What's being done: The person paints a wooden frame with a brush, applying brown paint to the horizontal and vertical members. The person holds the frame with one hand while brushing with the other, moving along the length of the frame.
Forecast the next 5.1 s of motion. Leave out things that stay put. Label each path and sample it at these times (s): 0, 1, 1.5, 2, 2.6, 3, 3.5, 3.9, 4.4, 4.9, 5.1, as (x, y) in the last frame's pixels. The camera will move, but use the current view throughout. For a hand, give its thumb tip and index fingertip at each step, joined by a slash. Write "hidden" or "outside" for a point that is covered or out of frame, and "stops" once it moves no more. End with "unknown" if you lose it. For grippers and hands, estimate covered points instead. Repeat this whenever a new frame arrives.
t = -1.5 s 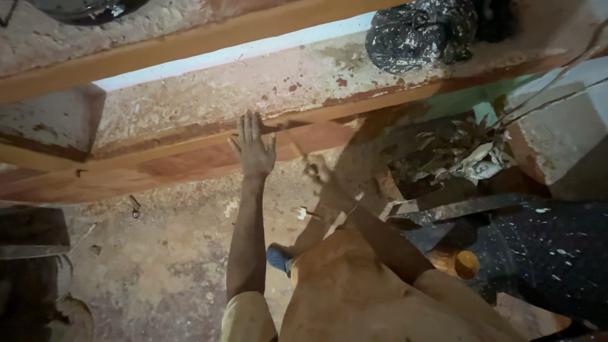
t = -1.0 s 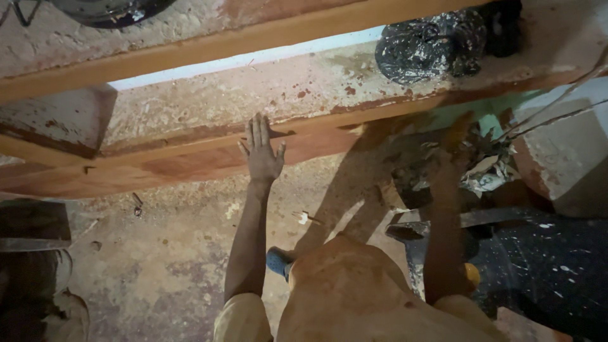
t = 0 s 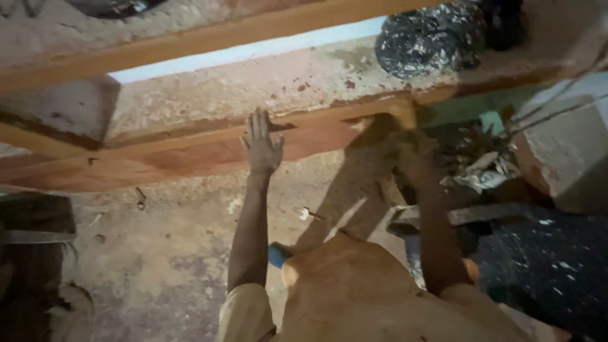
paintbrush with brown paint: (407, 122) (320, 146) (441, 128) (332, 145) (372, 150) (307, 151) (278, 146) (347, 147) (240, 168) (416, 142) (382, 127)
left hand: (283, 136)/(263, 111) (277, 139)/(257, 112) (272, 138)/(250, 110) (269, 135)/(251, 112) (216, 146)/(196, 124) (207, 148)/(189, 128) (206, 150)/(192, 128) (205, 150)/(190, 128) (203, 147)/(191, 125) (212, 148)/(197, 127) (212, 147)/(195, 128)
right hand: (403, 147)/(407, 134) (331, 163)/(330, 156) (429, 141)/(432, 136) (302, 160)/(303, 153) (363, 158)/(364, 152) (281, 167)/(283, 160) (282, 166)/(284, 156) (333, 165)/(345, 157) (237, 183)/(240, 175) (398, 156)/(410, 151) (385, 156)/(390, 149)

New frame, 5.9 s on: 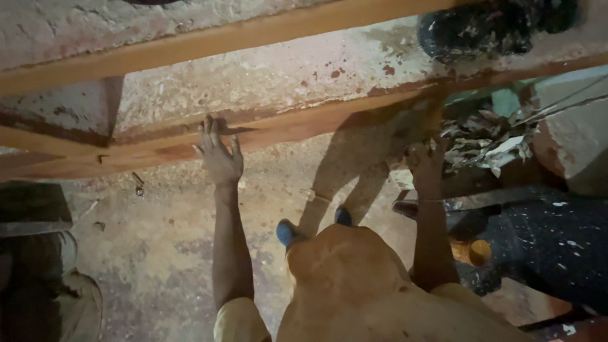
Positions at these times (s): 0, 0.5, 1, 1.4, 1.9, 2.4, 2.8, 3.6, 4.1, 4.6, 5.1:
paintbrush with brown paint: (431, 125) (284, 161) (362, 142) (226, 165) (298, 153) (199, 172) (292, 155) (280, 148) (195, 169) (335, 141) (273, 139)
left hand: (235, 136)/(213, 120) (239, 138)/(220, 118) (220, 143)/(200, 118) (175, 145)/(160, 125) (169, 143)/(154, 123) (164, 140)/(165, 126) (169, 144)/(161, 128) (167, 143)/(160, 126) (166, 140)/(162, 126) (179, 138)/(168, 122) (177, 140)/(160, 125)
right hand: (415, 147)/(429, 133) (285, 178)/(288, 160) (344, 155)/(356, 142) (229, 182)/(231, 165) (284, 169)/(293, 157) (204, 186)/(207, 171) (275, 165)/(288, 152) (274, 167)/(275, 160) (197, 190)/(199, 173) (312, 151)/(323, 140) (282, 155)/(283, 147)

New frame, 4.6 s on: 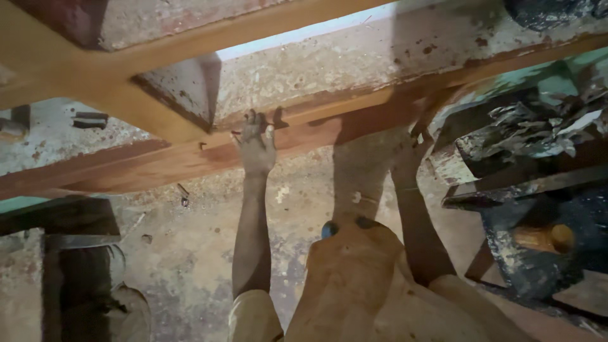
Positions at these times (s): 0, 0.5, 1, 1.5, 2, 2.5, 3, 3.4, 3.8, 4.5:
paintbrush with brown paint: (423, 122) (355, 125) (374, 124) (304, 144) (293, 141) (290, 138) (303, 138) (260, 159) (343, 134) (329, 136)
left hand: (270, 129)/(257, 115) (267, 131)/(249, 118) (266, 134)/(245, 120) (267, 136)/(251, 117) (247, 143)/(231, 120) (228, 159)/(211, 138) (233, 158)/(216, 138) (225, 154)/(209, 135) (238, 155)/(220, 133) (233, 151)/(223, 133)
right hand: (399, 133)/(408, 122) (366, 140)/(364, 133) (373, 137)/(368, 133) (310, 163)/(312, 150) (286, 157)/(292, 145) (291, 161)/(293, 149) (296, 155)/(301, 143) (272, 172)/(273, 161) (319, 149)/(325, 139) (327, 157)/(330, 147)

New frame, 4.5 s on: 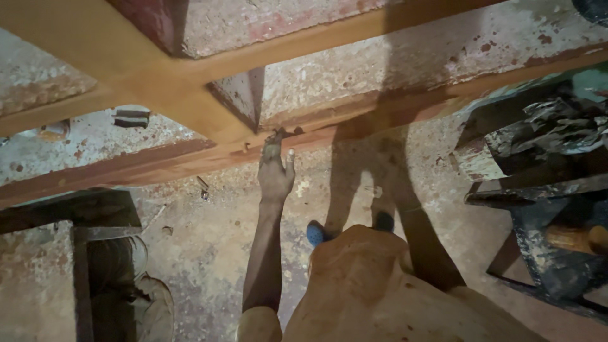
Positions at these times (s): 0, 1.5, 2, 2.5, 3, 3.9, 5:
paintbrush with brown paint: (382, 135) (322, 156) (433, 129) (337, 150) (404, 136) (384, 141) (284, 160)
left hand: (291, 150)/(281, 131) (297, 150)/(284, 131) (299, 150)/(283, 130) (299, 150)/(285, 132) (302, 150)/(283, 133) (301, 150)/(284, 130) (287, 155)/(267, 137)
right hand: (379, 156)/(381, 145) (341, 171)/(340, 158) (419, 144)/(425, 133) (355, 160)/(355, 148) (403, 142)/(406, 131) (383, 152)/(384, 139) (297, 180)/(294, 171)

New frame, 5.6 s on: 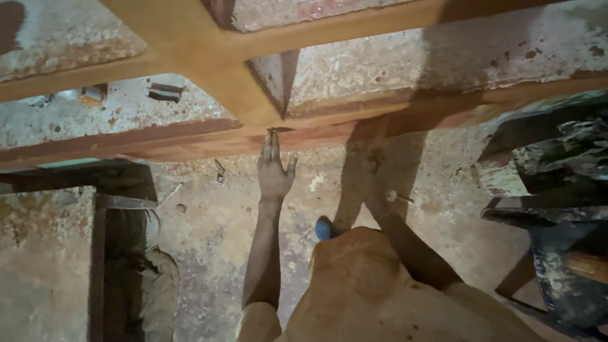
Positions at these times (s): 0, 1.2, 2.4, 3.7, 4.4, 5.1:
paintbrush with brown paint: (376, 147) (330, 152) (303, 156) (354, 141) (406, 133) (533, 130)
left hand: (295, 155)/(273, 133) (284, 151)/(269, 130) (293, 154)/(276, 133) (298, 151)/(277, 126) (370, 157)/(354, 131) (396, 145)/(377, 115)
right hand: (363, 160)/(366, 152) (321, 168)/(325, 158) (302, 176)/(303, 165) (356, 162)/(355, 153) (413, 155)/(416, 141) (513, 148)/(536, 129)

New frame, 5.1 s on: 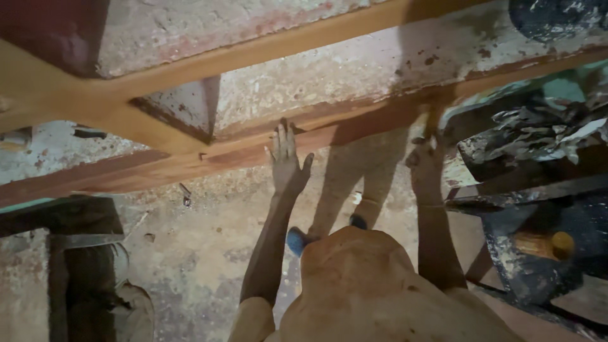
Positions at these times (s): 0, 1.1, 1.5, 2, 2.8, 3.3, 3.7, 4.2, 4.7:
paintbrush with brown paint: (430, 127) (403, 132) (429, 125) (358, 149) (473, 133) (351, 146) (463, 135) (328, 154) (387, 147)
left hand: (313, 154)/(288, 127) (326, 154)/(303, 126) (327, 153)/(304, 124) (301, 146)/(299, 125) (310, 149)/(305, 121) (308, 150)/(297, 121) (308, 153)/(294, 125) (280, 151)/(266, 124) (269, 151)/(263, 119)
right hand: (417, 146)/(433, 126) (394, 160)/(400, 141) (422, 154)/(429, 139) (346, 171)/(348, 158) (455, 148)/(472, 135) (357, 174)/(358, 161) (465, 147)/(460, 144) (338, 158)/(339, 154) (379, 147)/(379, 143)

